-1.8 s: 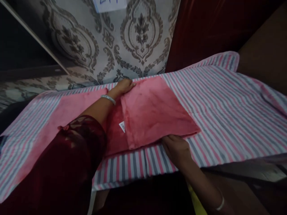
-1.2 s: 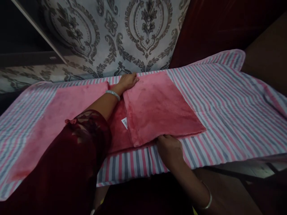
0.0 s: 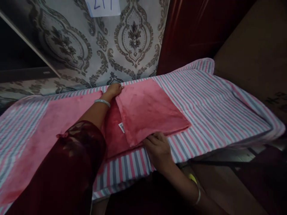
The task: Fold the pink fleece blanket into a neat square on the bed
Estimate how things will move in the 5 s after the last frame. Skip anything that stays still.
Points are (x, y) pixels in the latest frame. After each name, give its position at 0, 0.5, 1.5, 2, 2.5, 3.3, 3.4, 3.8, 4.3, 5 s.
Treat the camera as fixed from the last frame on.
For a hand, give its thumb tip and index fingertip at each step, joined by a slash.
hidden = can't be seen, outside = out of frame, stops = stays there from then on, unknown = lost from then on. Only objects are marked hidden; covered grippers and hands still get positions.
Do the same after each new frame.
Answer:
pink fleece blanket: (119, 121) (117, 115) (131, 114) (136, 117) (137, 117) (114, 122) (113, 122) (114, 123) (112, 118) (112, 123)
left hand: (122, 87)/(121, 88) (156, 107)/(159, 98) (154, 78)/(152, 78) (150, 77)/(148, 78) (152, 78)/(151, 77) (143, 139)/(148, 128) (137, 140)/(140, 133) (125, 140)/(130, 138) (122, 135)/(131, 131) (124, 142)/(132, 137)
right hand: (144, 140)/(140, 142) (161, 133)/(158, 128) (180, 124)/(178, 120) (187, 127)/(184, 123) (185, 125)/(190, 117) (187, 125)/(185, 117) stops

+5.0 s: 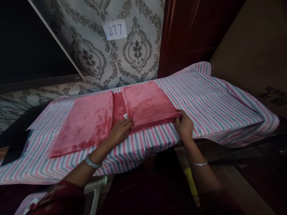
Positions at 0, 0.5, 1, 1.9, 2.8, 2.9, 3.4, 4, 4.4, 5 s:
left hand: (128, 127)/(134, 125) (122, 116)/(129, 110) (134, 104)/(132, 98) (136, 94)/(132, 89) (114, 106)/(114, 100) (107, 108)/(106, 102) (115, 101)/(111, 95) (104, 100)/(103, 97) (116, 119)/(120, 117) (132, 117)/(126, 110)
right hand: (178, 117)/(177, 110) (174, 118)/(168, 108) (137, 125)/(132, 117) (140, 117)/(136, 114) (152, 112)/(152, 104) (152, 112)/(152, 104) (152, 112)/(152, 104) (153, 112)/(152, 104) (150, 109)/(150, 104) (168, 109)/(171, 104)

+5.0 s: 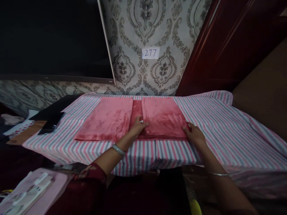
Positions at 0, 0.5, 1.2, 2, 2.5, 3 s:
pink fleece blanket: (137, 117) (135, 117) (135, 117) (112, 115) (102, 121) (108, 121)
left hand: (148, 124)/(143, 116) (146, 125)/(140, 115) (154, 135)/(154, 122) (109, 101)/(117, 105) (97, 109)/(100, 107) unknown
right hand: (184, 126)/(186, 122) (181, 126)/(185, 123) (180, 125)/(179, 123) (113, 95)/(116, 90) (105, 116)/(106, 113) (135, 114)/(136, 112)

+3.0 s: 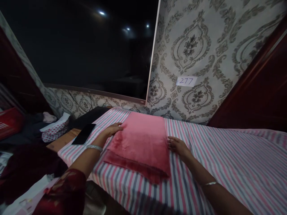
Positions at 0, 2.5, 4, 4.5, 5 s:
pink fleece blanket: (141, 145) (172, 154) (172, 154) (167, 152) (167, 154)

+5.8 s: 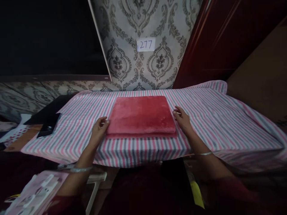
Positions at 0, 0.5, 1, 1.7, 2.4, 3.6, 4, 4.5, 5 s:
left hand: (109, 121)/(107, 117) (110, 132)/(115, 121) (108, 123)/(112, 113) (135, 105)/(131, 100) (129, 102)/(126, 98) (142, 98)/(142, 98) (173, 108)/(169, 111) (170, 104)/(165, 108) (164, 95)/(159, 101)
right hand: (173, 111)/(174, 106) (173, 129)/(164, 120) (172, 121)/(166, 115) (143, 105)/(144, 100) (151, 101)/(152, 98) (174, 107)/(172, 105) (171, 102)/(169, 100) (165, 103)/(164, 99) (166, 102)/(164, 97)

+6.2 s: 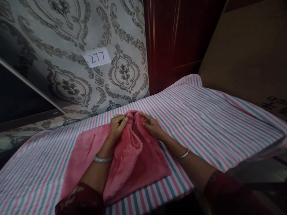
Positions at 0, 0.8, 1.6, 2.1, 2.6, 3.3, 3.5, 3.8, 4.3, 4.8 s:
left hand: (128, 117)/(123, 126) (129, 118)/(123, 126) (126, 118)/(121, 126) (131, 120)/(126, 127) (131, 119)/(125, 127) (132, 119)/(126, 126) (132, 119)/(125, 127) (132, 119)/(126, 127) (131, 119)/(127, 127) (127, 115)/(133, 115)
right hand: (142, 124)/(137, 114) (139, 121)/(138, 120) (135, 121)/(135, 124) (139, 121)/(138, 119) (151, 155)/(150, 151) (155, 157)/(151, 143) (155, 163)/(151, 147) (155, 160)/(152, 148) (137, 132)/(132, 123) (138, 130)/(135, 121)

